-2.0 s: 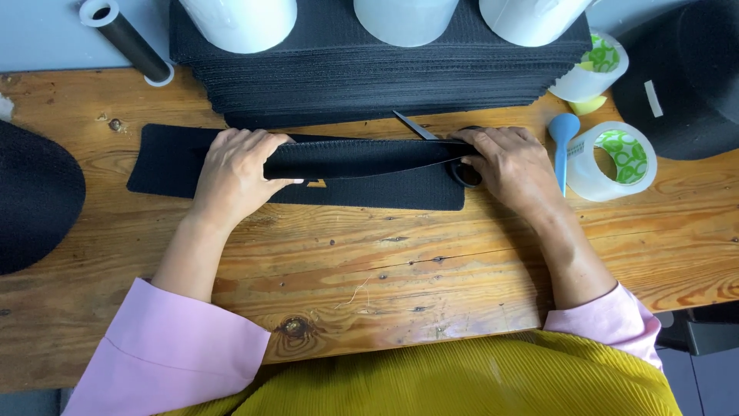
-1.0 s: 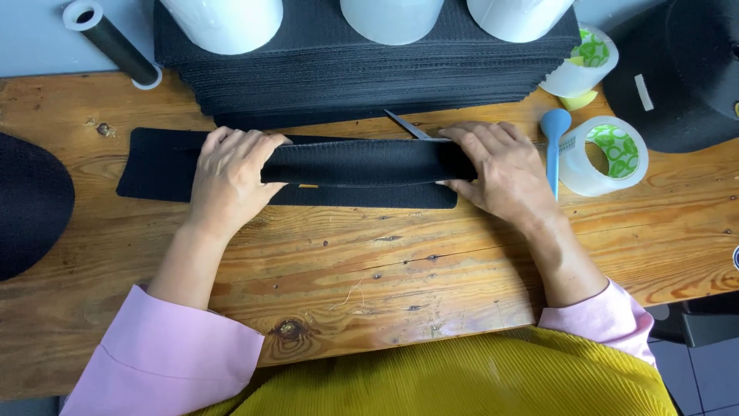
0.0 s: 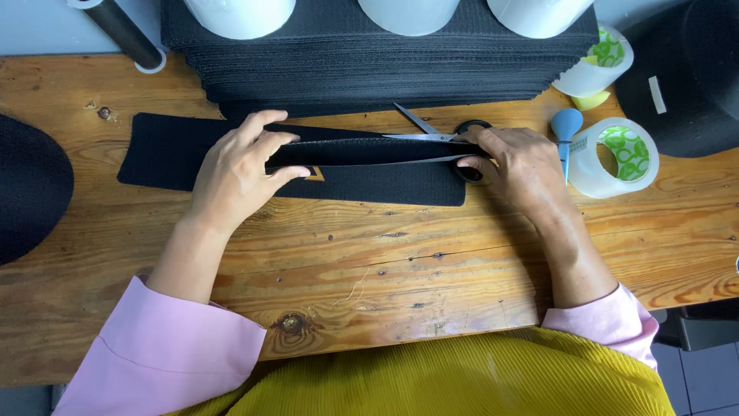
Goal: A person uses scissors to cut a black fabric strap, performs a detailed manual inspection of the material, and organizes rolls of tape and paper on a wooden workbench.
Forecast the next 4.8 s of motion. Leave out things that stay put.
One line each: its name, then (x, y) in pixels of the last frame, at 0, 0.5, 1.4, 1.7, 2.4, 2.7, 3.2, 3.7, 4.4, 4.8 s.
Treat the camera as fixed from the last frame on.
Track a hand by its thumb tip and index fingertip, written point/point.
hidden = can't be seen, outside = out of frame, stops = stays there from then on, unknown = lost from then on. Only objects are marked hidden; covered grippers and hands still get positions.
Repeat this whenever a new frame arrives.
left hand: (302, 169)/(293, 143) (298, 168)/(279, 159) (292, 165)/(285, 143) (291, 168)/(286, 148) (291, 162)/(288, 152) (289, 160)/(286, 152) (294, 167)/(292, 135) (289, 166)/(284, 142) (286, 159)/(282, 148) (282, 166)/(281, 131)

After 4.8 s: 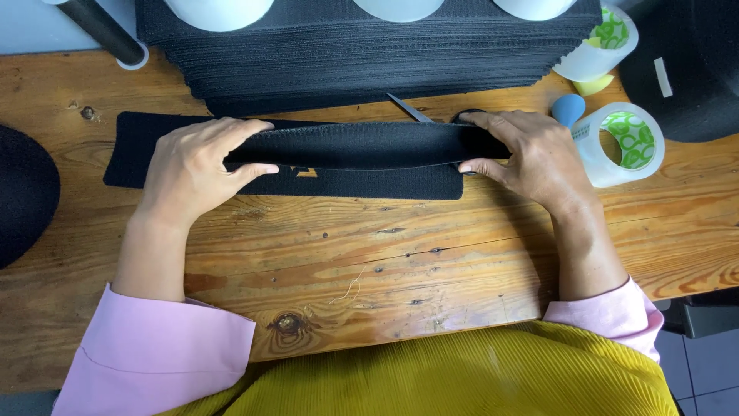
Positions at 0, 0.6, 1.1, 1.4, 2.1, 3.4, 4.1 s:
plain black fabric strap: (365, 146) (371, 122) (364, 135) (371, 120) (374, 119) (365, 126) (361, 129)
left hand: (270, 164)/(267, 127) (254, 159)/(233, 108) (228, 133)/(206, 82) (177, 97)/(168, 75) (186, 120)/(179, 103) (182, 113)/(181, 104) (177, 114)/(178, 104)
right hand: (457, 162)/(462, 114) (516, 95)/(538, 62) (526, 94)/(522, 76) (541, 87)/(540, 81) (547, 84)/(552, 73) (532, 95)/(536, 95) (522, 103)/(520, 95)

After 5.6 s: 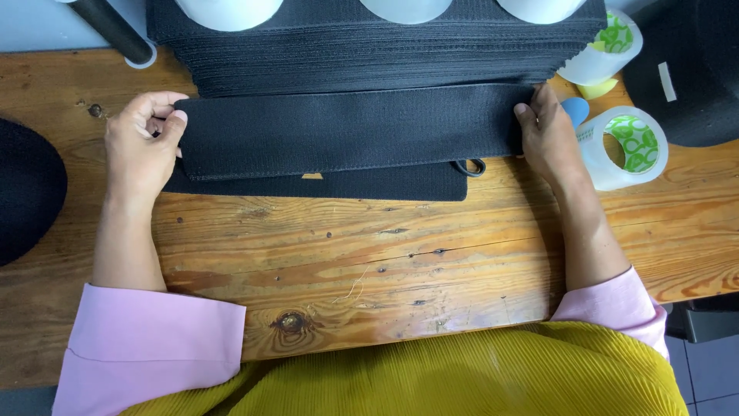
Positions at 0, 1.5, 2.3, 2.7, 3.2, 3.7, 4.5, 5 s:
left hand: (180, 116)/(186, 101) (188, 115)/(174, 96) (183, 124)/(171, 109) (178, 119)/(166, 116) (167, 122)/(162, 117) (164, 122)/(161, 117) (191, 132)/(195, 94) (270, 186)/(247, 105)
right hand: (522, 107)/(534, 113) (531, 98)/(539, 88) (519, 115)/(527, 112) (507, 117)/(518, 86) (466, 179)/(474, 92) (455, 185)/(461, 94) (473, 139)/(474, 103) (467, 135)/(477, 105)

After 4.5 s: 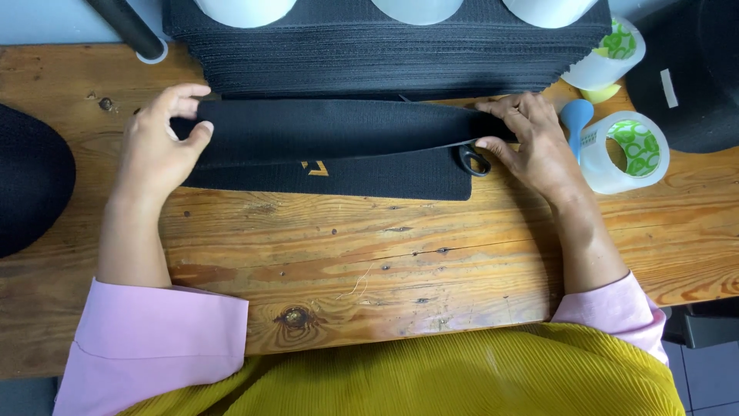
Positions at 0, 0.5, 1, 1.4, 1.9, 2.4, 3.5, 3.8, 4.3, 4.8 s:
plain black fabric strap: (360, 128) (362, 132) (367, 146) (366, 140) (365, 134) (367, 140) stops
left hand: (202, 128)/(207, 90) (279, 182)/(259, 101) (284, 177)/(270, 101) (287, 191)/(278, 97) (268, 149)/(269, 113) (274, 156)/(274, 116) (272, 140)/(273, 130) (273, 140)/(271, 132) stops
right hand: (479, 140)/(481, 105) (473, 136)/(484, 108) (464, 148)/(477, 117) (469, 140)/(481, 117) (467, 160)/(473, 111) (459, 174)/(468, 99) (460, 151)/(466, 129) (462, 149)/(468, 131) (464, 147)/(472, 134) (466, 144)/(473, 135)

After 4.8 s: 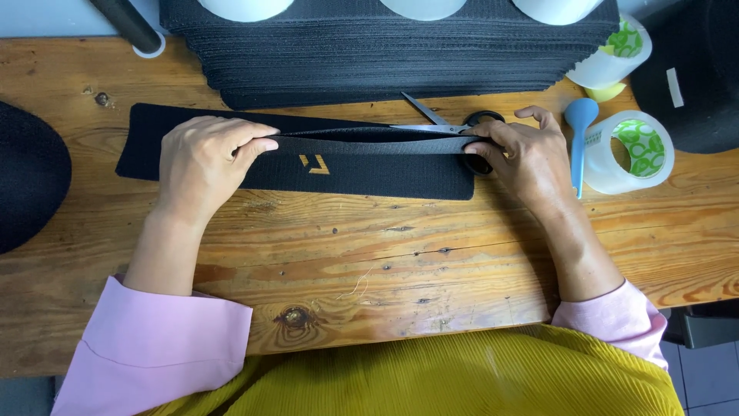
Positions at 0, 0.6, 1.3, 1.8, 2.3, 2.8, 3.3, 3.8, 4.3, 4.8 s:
plain black fabric strap: (369, 141) (369, 142) (371, 142) (367, 144) (364, 145) (357, 153) (367, 148) (366, 146) (364, 137) (363, 138)
left hand: (273, 136)/(269, 134) (274, 137)/(270, 135) (274, 138)/(273, 134) (279, 170)/(280, 122) (287, 194)/(289, 129) (319, 203)/(317, 128) (301, 172)/(306, 135) (299, 169)/(300, 134) (281, 170)/(283, 132) (281, 176)/(287, 120)
right hand: (469, 143)/(476, 133) (472, 142)/(478, 134) (472, 139)/(478, 132) (462, 176)/(464, 106) (441, 189)/(441, 115) (438, 188)/(440, 119) (441, 178)/(445, 130) (443, 174)/(451, 132) (484, 159)/(478, 122) (473, 173)/(481, 115)

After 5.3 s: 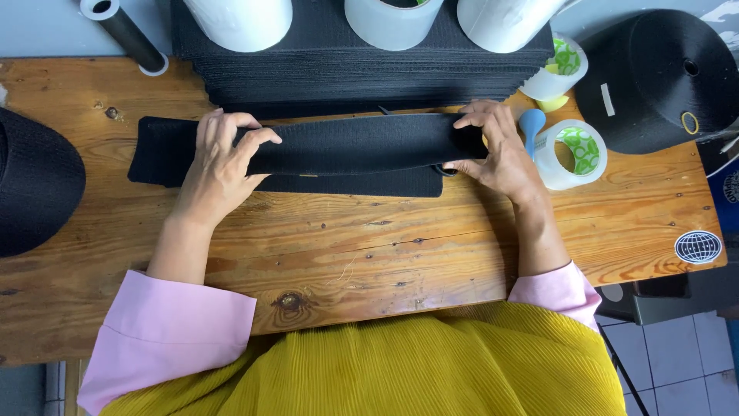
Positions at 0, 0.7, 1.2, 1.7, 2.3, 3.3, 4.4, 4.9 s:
plain black fabric strap: (350, 144) (352, 138) (347, 130) (329, 175) (334, 182) stops
left hand: (269, 166)/(273, 138) (270, 153)/(267, 146) (265, 160)/(254, 151) (247, 156)/(232, 152) (236, 202)/(249, 198) (226, 213)/(229, 197) (263, 214)/(249, 201) (263, 216)/(251, 193)
right hand: (444, 166)/(457, 124) (450, 141)/(461, 136) (455, 151)/(465, 142) (465, 156)/(469, 139) (441, 197)/(433, 187) (463, 193)/(460, 187) (460, 196)/(457, 190) (464, 201)/(451, 166)

